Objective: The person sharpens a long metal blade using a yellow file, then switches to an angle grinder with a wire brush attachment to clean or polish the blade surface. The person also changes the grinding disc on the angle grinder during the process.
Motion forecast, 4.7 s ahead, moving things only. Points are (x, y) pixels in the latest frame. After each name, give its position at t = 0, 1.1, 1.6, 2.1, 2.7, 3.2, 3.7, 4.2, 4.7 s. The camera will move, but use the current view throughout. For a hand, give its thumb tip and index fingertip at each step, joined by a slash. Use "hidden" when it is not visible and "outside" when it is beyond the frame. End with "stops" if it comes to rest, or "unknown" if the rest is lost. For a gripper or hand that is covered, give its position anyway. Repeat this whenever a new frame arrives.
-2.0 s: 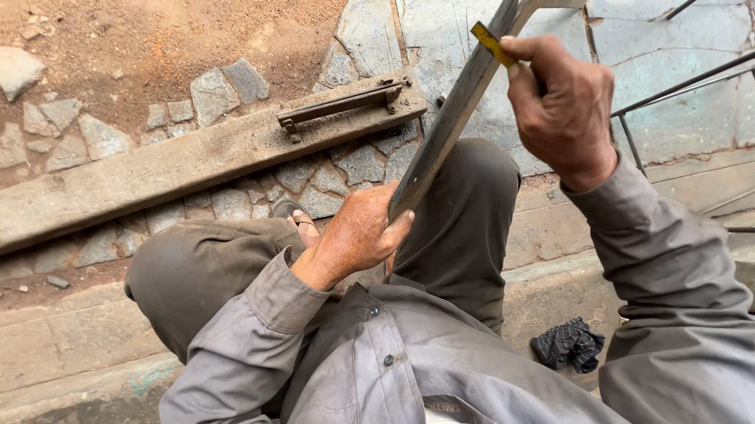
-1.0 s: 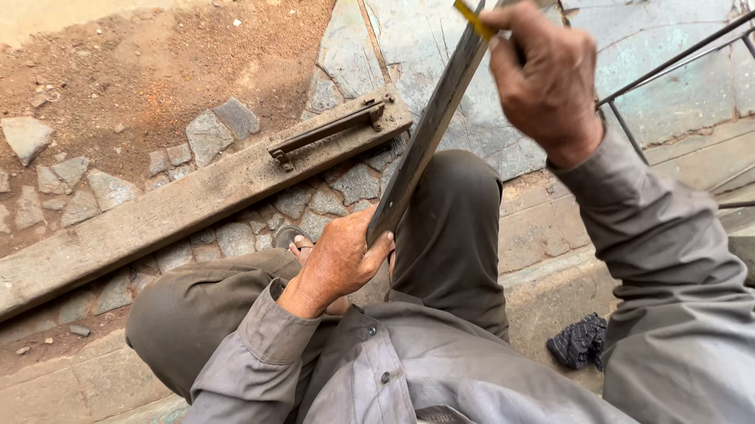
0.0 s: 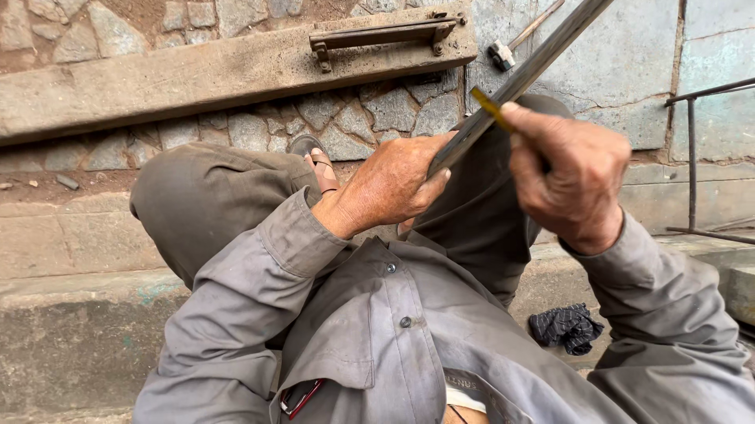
long curved metal blade: (525, 77) (571, 69) (575, 74) (576, 79) (551, 88) (555, 84) (556, 77) (561, 76) (586, 75)
small yellow file: (492, 108) hidden hidden hidden (559, 94) (458, 157) (455, 159) (444, 162) hidden
left hand: (445, 177)/(453, 152) (469, 179)/(484, 134) (464, 180)/(481, 133) (469, 180)/(491, 123) (466, 179)/(489, 121) (465, 177)/(488, 122) (462, 177)/(486, 121) (460, 180)/(486, 125) (457, 188)/(485, 131)
right hand: (505, 142)/(497, 125) outside unknown

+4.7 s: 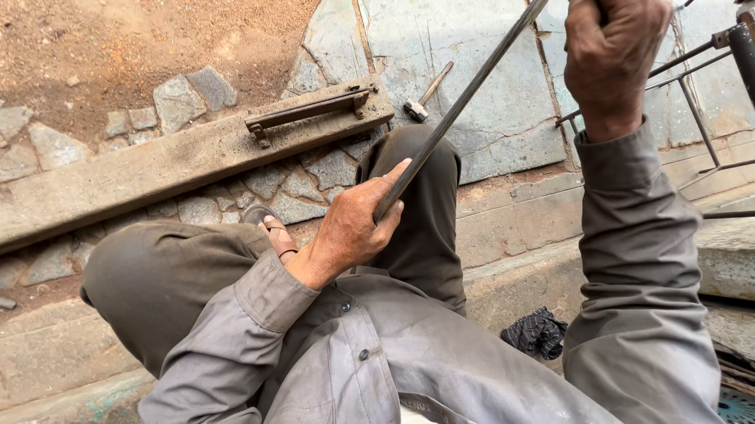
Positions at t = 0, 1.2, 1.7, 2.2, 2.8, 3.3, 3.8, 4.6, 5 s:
long curved metal blade: (466, 97) (474, 104) (480, 118) (473, 127) (480, 127) (491, 117) (495, 107) (487, 112) (463, 110)
small yellow file: hidden (458, 225) (470, 240) stops
left hand: (399, 208)/(406, 156) (404, 215)/(412, 169) (408, 221)/(418, 179) (410, 220)/(420, 174) (404, 226)/(417, 181) (403, 228)/(413, 190) (399, 226)/(406, 193) (398, 225)/(407, 187) (398, 218)/(405, 181)
right hand: (566, 24)/(540, 16) (465, 201)/(467, 203) (551, 63)/(565, 19) (547, 66)/(542, 45) (572, 62)/(566, 38) (574, 47)/(581, 23) (556, 59)/(568, 30) (530, 90)/(538, 66) (558, 44)/(526, 40)

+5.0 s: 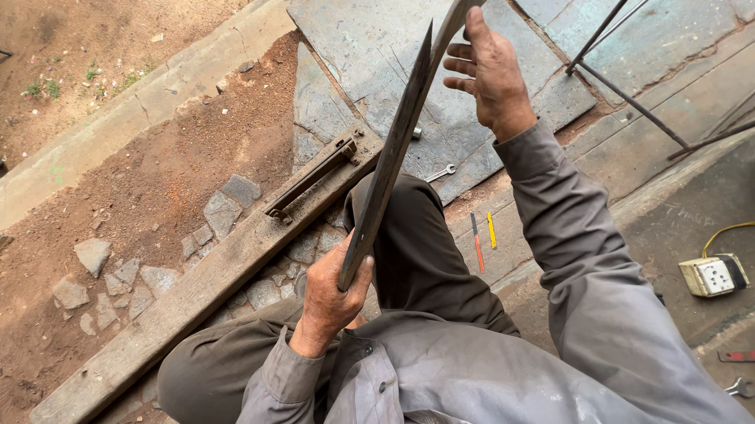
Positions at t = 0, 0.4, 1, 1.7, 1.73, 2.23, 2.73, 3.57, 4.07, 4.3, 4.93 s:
long curved metal blade: (401, 135) (367, 137) (331, 166) (342, 183) (342, 183) (335, 184) (322, 191) (316, 208) (310, 211) (443, 97) (443, 97)
left hand: (370, 258)/(362, 224) (350, 266)/(332, 237) (295, 255)/(289, 244) (301, 271)/(298, 264) (302, 270)/(299, 264) (304, 266)/(301, 261) (303, 260)/(298, 260) (304, 254)/(296, 253) (304, 249)/(293, 251) (318, 226)/(300, 230) (558, 239)/(564, 196)
right hand: (475, 25)/(455, 31) (424, 22)/(400, 33) (382, 96)/(364, 108) (364, 148)/(359, 158) (364, 148)/(359, 158) (350, 150)/(353, 159) (346, 137)/(357, 150) (347, 129)/(349, 144) (336, 131)/(342, 144) (360, 149)/(373, 154) (621, 301)/(593, 291)

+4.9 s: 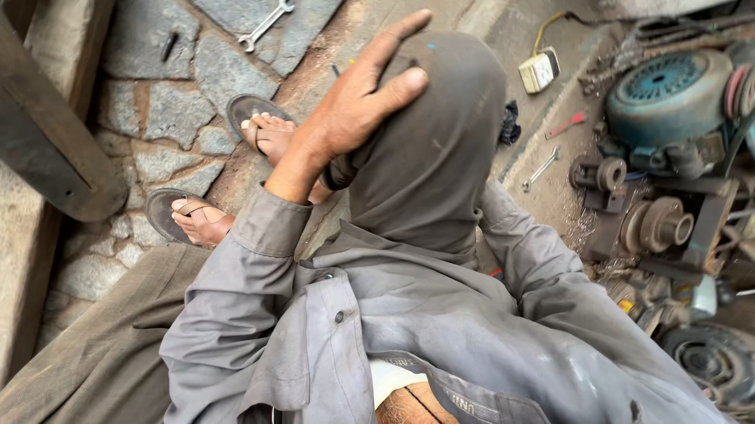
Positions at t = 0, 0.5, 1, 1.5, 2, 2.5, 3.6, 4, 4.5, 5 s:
angle grinder: hidden hidden hidden hidden hidden outside (520, 158) (530, 153) (531, 158) (538, 164)
large silver open-end wrench: (541, 168) (541, 168) (541, 168) hidden hidden hidden (508, 222) (531, 220) (687, 157) (559, 102)
left hand: (420, 85)/(421, 20) (499, 124)/(530, 48) outside (213, 82)/(212, 31) (294, 153)/(303, 113) (417, 56)/outside (508, 139)/(501, 90) (528, 157)/(522, 81) (528, 175)/(535, 97) (529, 192)/(544, 113)
right hand: (477, 138)/(454, 133) (457, 194)/(444, 168) (515, 185)/(515, 183) (636, 98)/(658, 96) unknown

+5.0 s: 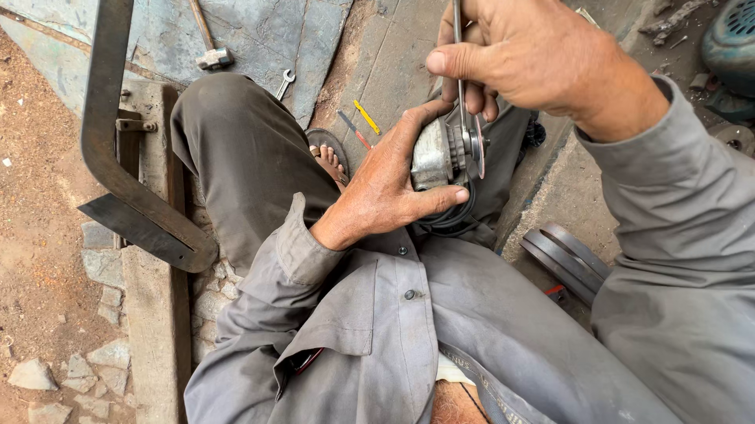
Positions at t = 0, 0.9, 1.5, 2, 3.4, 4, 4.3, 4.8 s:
angle grinder: (446, 171) (451, 184) (421, 185) (408, 195) (361, 204) stops
large silver open-end wrench: (460, 77) (329, 88) (254, 146) (258, 165) (295, 175) (310, 179) (334, 174) (343, 176)
red flat pin spanner: hidden hidden (622, 70) (545, 75) (407, 170) (416, 169) (400, 161) (395, 160)
left hand: (463, 196)/(446, 101) (364, 148)/(372, 136) (291, 171)/(316, 174) (313, 180)/(315, 170) (282, 178)/(253, 161) (306, 193)/(291, 181) (312, 186)/(300, 188) (323, 189)/(308, 188)
right hand: (439, 59)/(452, 62) (614, 55)/(634, 60) (637, 65)/(644, 64) (561, 85)/(545, 46) (416, 186)/(389, 162) (415, 194)/(379, 157) (425, 178)/(385, 154) (420, 170)/(382, 146)

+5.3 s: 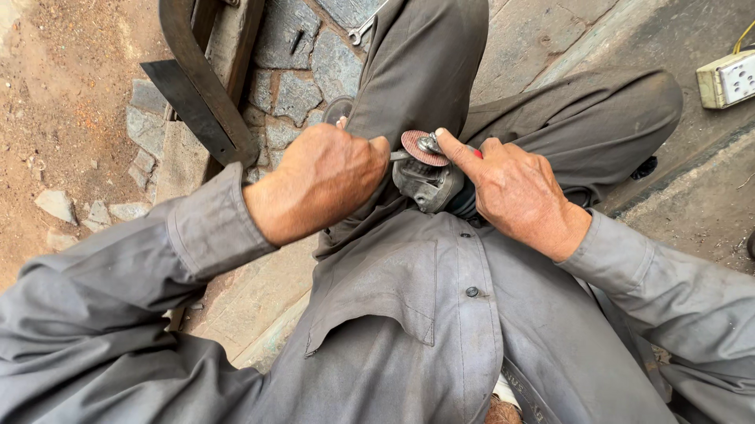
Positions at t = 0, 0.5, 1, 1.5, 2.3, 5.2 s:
large silver open-end wrench: (395, 155) (396, 151) (397, 157) (381, 155) (393, 163) (262, 71)
red flat pin spanner: (458, 150) (442, 144) (445, 150) (450, 142) (443, 151) (703, 202)
left hand: (367, 163)/(351, 161) (368, 163)/(356, 156) (382, 167)/(359, 157) (378, 174)/(348, 158) (387, 177)/(357, 175) (258, 94)/(245, 90)
right hand: (486, 172)/(446, 129) (451, 168)/(440, 126) (458, 167)/(438, 134) (456, 163)/(430, 134) (461, 174)/(452, 134) outside

